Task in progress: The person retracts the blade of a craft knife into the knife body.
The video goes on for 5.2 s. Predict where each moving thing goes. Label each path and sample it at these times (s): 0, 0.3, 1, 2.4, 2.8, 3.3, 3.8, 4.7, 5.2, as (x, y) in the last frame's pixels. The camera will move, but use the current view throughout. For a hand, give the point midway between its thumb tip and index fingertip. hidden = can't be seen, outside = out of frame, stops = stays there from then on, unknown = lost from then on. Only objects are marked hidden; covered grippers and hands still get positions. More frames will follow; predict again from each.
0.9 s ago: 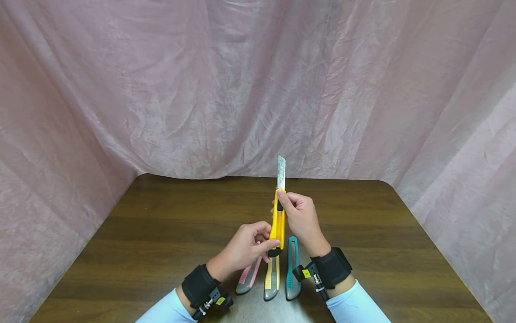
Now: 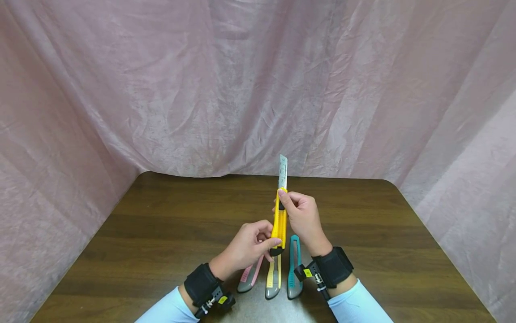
bright yellow craft knife with black end cap: (280, 221) (279, 221) (278, 220) (278, 219) (276, 217) (276, 216) (275, 214) (274, 211) (272, 209)
left hand: (277, 240) (276, 240) (276, 239) (275, 236) (274, 234) (273, 232) (272, 230) (270, 227) (269, 226)
right hand: (275, 198) (274, 199) (274, 201) (276, 205) (271, 202) (274, 205) (273, 206) stops

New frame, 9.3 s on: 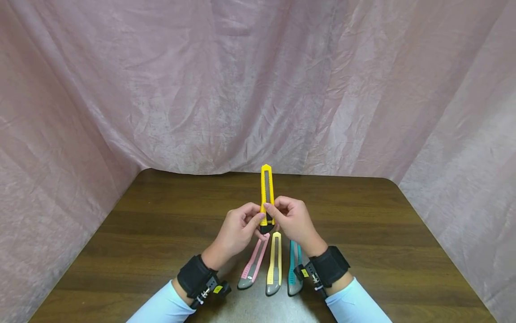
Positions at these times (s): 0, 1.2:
bright yellow craft knife with black end cap: (267, 198) (258, 211)
left hand: (264, 216) (252, 228)

